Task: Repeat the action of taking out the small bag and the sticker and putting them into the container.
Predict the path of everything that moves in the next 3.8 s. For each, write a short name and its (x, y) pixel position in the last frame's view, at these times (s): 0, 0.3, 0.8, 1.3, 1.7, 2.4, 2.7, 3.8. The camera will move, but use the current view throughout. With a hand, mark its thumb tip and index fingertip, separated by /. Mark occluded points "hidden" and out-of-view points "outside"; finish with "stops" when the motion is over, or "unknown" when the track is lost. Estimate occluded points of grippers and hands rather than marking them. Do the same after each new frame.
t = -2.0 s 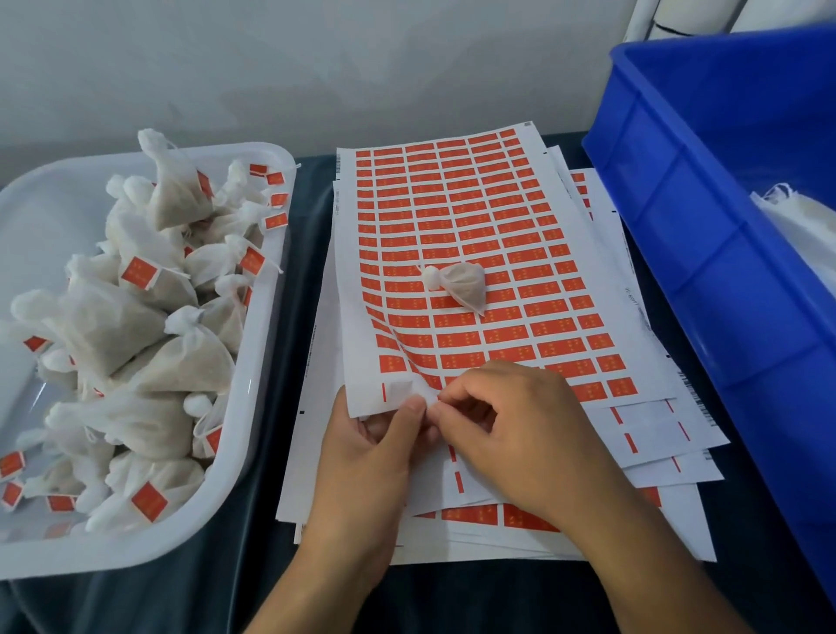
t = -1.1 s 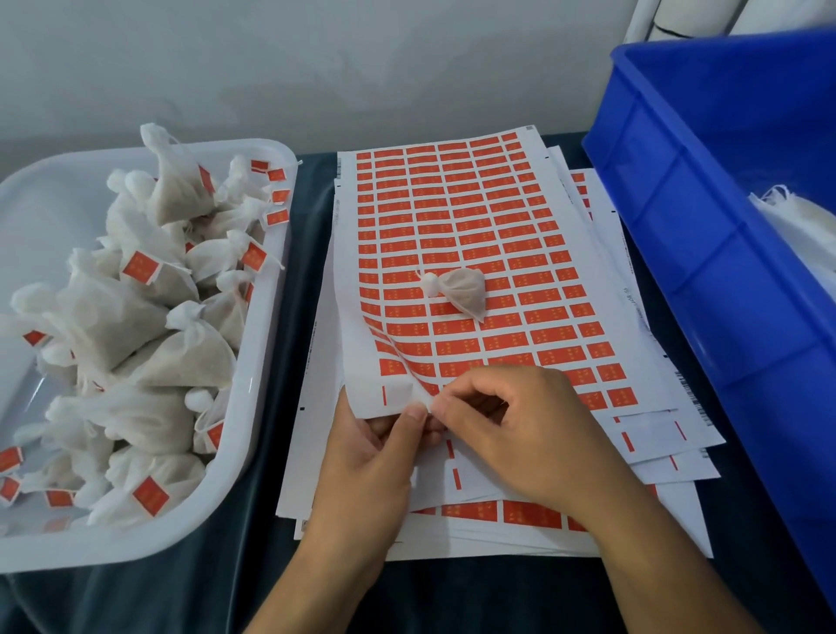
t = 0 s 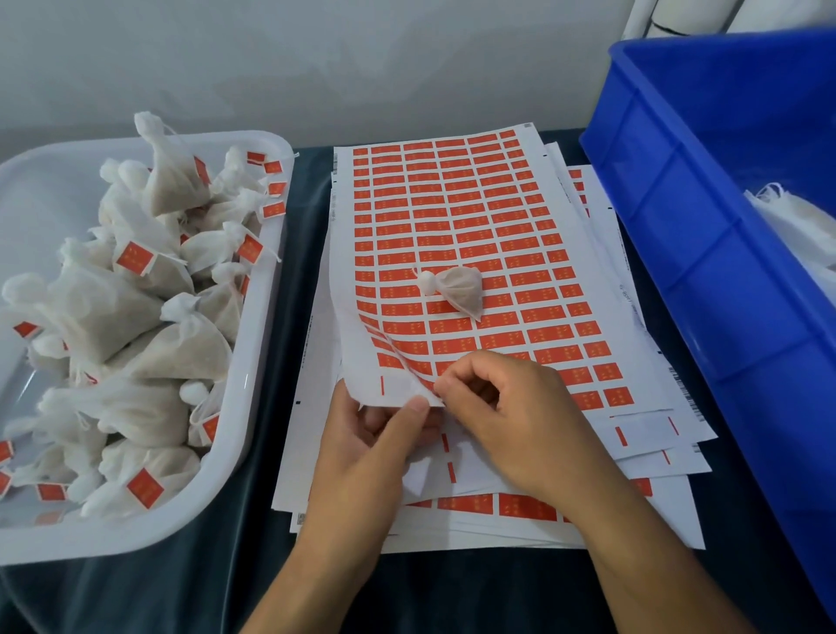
red sticker label: (438, 391) (438, 391) (438, 391) (444, 402) (441, 397) (464, 335) (476, 241) (497, 233)
left hand: (426, 404)/(408, 364) (427, 406)/(419, 365) (429, 407)/(422, 366) (426, 407)/(420, 367) (426, 408)/(418, 367) (404, 434)/(321, 340) (442, 424)/(420, 340) (433, 268)/(420, 247)
right hand: (432, 382)/(437, 395) (433, 401)/(428, 398) (434, 403)/(434, 408) (440, 388)/(447, 404) (435, 394)/(443, 411) (486, 318)/(478, 337) (495, 239)/(489, 253) (502, 245)/(511, 236)

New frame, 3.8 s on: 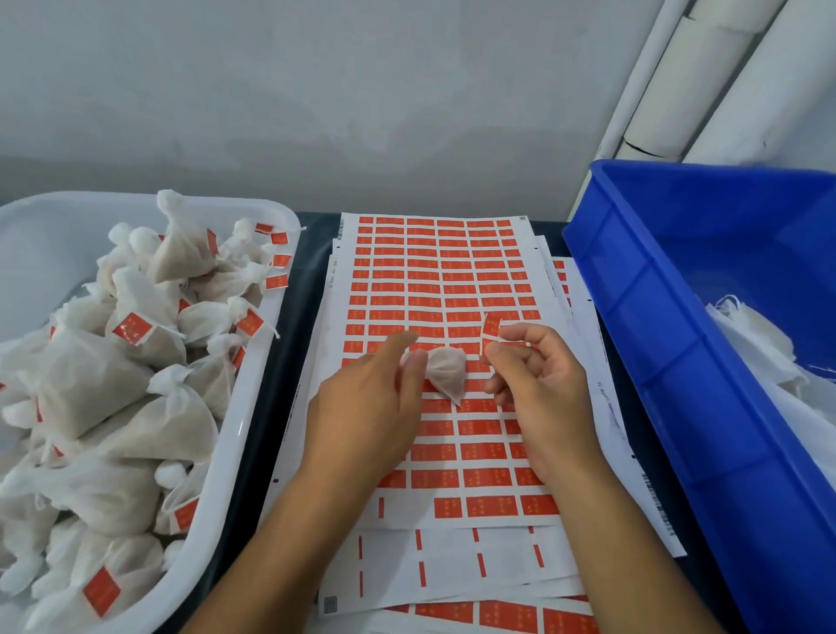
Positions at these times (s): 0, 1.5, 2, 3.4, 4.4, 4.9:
small white tea bag: (444, 371) (430, 444) (430, 443) (413, 405) (339, 276) outside
red sticker label: (491, 333) (445, 385) (439, 376) (451, 365) hidden hidden
left hand: (426, 354)/(414, 328) (449, 384)/(466, 362) (448, 383)/(441, 325) (446, 369)/(446, 360) (436, 356)/(367, 301) unknown
right hand: (494, 338)/(502, 329) (456, 395)/(498, 391) (450, 376)/(446, 366) (461, 351)/(466, 345) (313, 178)/(311, 189) outside

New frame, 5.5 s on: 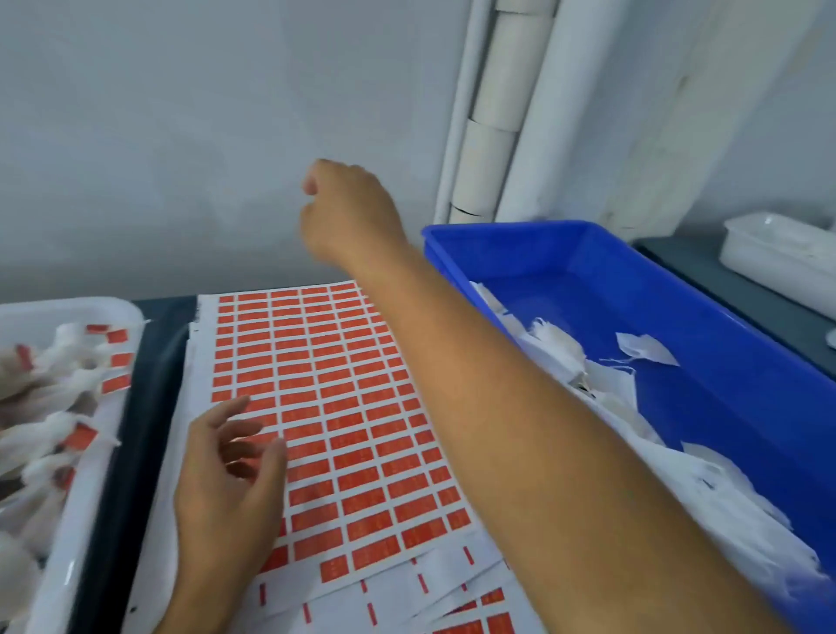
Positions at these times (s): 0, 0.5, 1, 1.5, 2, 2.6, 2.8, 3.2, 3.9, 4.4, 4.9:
small white tea bag: hidden hidden hidden hidden (545, 315) (387, 299) (301, 445) (259, 442) (279, 451) (292, 454) (296, 461)
left hand: (279, 420)/(230, 391) (295, 435)/(253, 406) (297, 434)/(260, 405) (296, 432)/(260, 405) (292, 434)/(253, 407) (287, 425)/(262, 393) (300, 437)/(228, 367) (272, 424)/(218, 390) (310, 449)/(267, 391) (323, 458)/(310, 434) (319, 441)/(300, 415)
right hand: (318, 203)/(311, 189) (500, 313)/(509, 299) (512, 338)/(521, 328) (533, 324)/(537, 321) (558, 283)/(548, 286) (381, 238)/(366, 224) (274, 383)/(263, 370) (283, 404)/(285, 415) (317, 395)/(312, 419) (350, 366)/(338, 394) (344, 370)/(325, 393)

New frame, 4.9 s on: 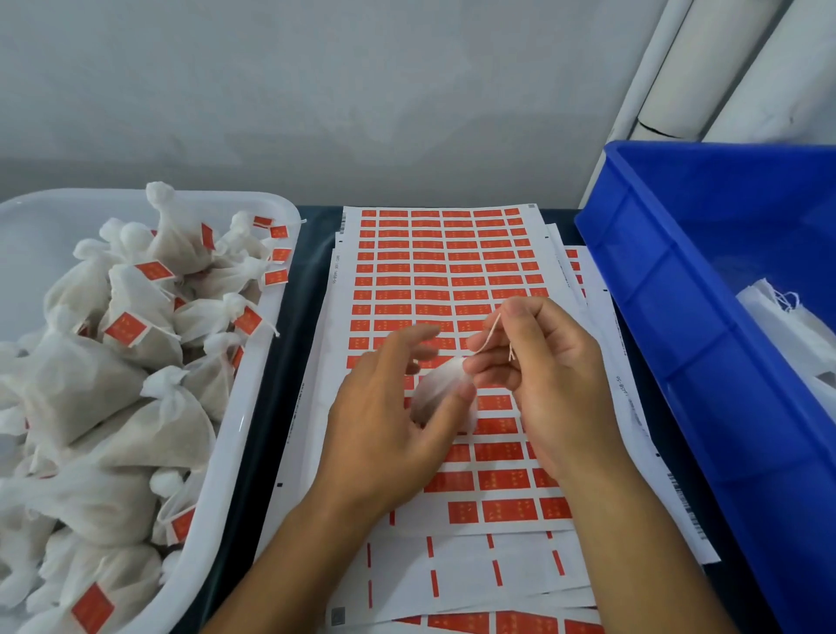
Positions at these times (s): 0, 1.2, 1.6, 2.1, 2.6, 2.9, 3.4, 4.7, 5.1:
small white tea bag: (441, 393) hidden (418, 352) (412, 348) (442, 380) (447, 392) (455, 410) (463, 403) (462, 386)
left hand: (469, 378)/(448, 344) (437, 351)/(469, 395) (401, 345)/(451, 360) (419, 354)/(436, 388) (452, 388)/(470, 407) (436, 377)/(483, 403) (416, 367)/(434, 411) (431, 362)/(453, 387) (445, 375)/(470, 374)
right hand: (512, 301)/(483, 325) (434, 351)/(415, 375) (407, 387)/(398, 403) (442, 349)/(437, 357) (424, 385)/(424, 392) (438, 380)/(423, 380) (439, 401)/(434, 382) (437, 386)/(434, 370) (463, 342)/(447, 349)

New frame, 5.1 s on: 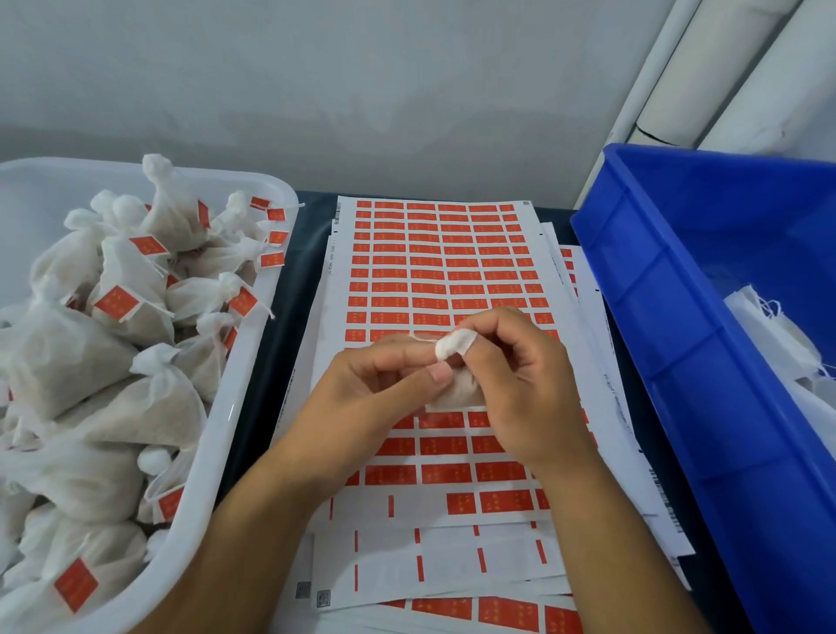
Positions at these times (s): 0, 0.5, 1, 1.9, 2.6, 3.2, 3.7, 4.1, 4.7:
small white tea bag: (457, 375) (453, 370) (460, 374) (457, 375) (455, 372) (453, 378) (464, 381) (471, 371) (476, 363)
left hand: (441, 363)/(465, 364) (434, 341)/(441, 345) (437, 346)/(423, 348) (439, 359)/(430, 351) (389, 343)/(389, 374) (367, 333)/(372, 351) (364, 322)/(382, 340) (390, 372)/(366, 329) (356, 525)/(321, 444)
right hand: (460, 331)/(444, 338) (457, 324)/(433, 323) (449, 323)/(423, 327) (440, 329)/(432, 336) (430, 334)/(414, 328) (406, 369)/(405, 326) (424, 361)/(421, 352) (469, 325)/(477, 321) (484, 322)/(497, 315)

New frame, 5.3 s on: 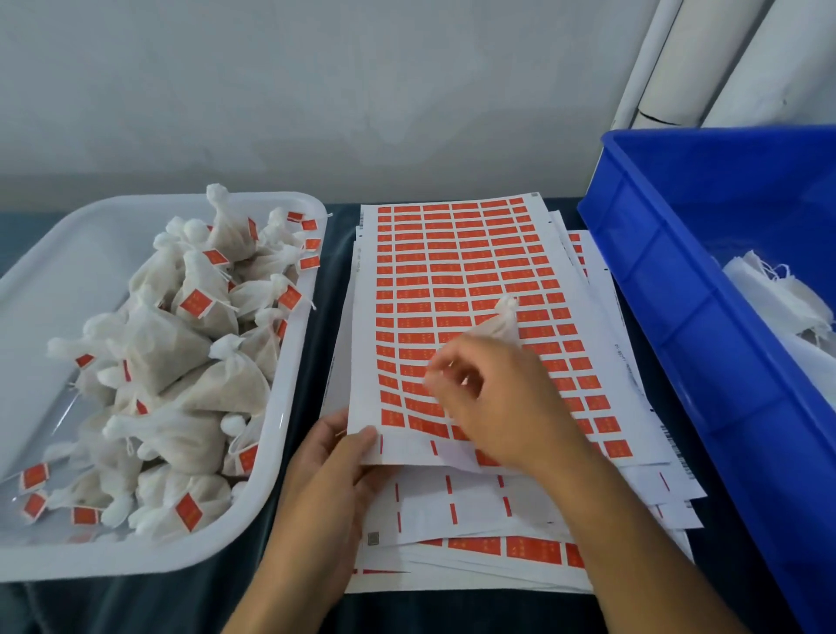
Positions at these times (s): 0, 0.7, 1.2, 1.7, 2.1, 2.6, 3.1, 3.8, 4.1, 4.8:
small white tea bag: (498, 327) (498, 327) (498, 327) (498, 327) (498, 327) (498, 327) (498, 327) (498, 327) (508, 321) (464, 384)
red sticker label: (392, 418) (392, 418) (392, 418) (392, 418) (392, 418) (392, 418) (390, 429) (548, 254) (578, 263) (547, 275)
left hand: (371, 430)/(377, 410) (384, 431)/(380, 414) (383, 432)/(372, 415) (384, 432)/(371, 415) (386, 435)/(368, 414) (385, 439)/(365, 416) (386, 441)/(358, 407) (497, 402)/(466, 337) (533, 313)/(512, 272) (476, 335)/(483, 330)
right hand: (417, 380)/(423, 371) (378, 435)/(386, 417) (393, 419)/(399, 421) (388, 433)/(390, 430) (396, 421)/(397, 432) (393, 428)/(395, 431) (396, 416)/(398, 425) (573, 256)/(560, 259) (590, 274)/(587, 271) (556, 285)/(558, 278)

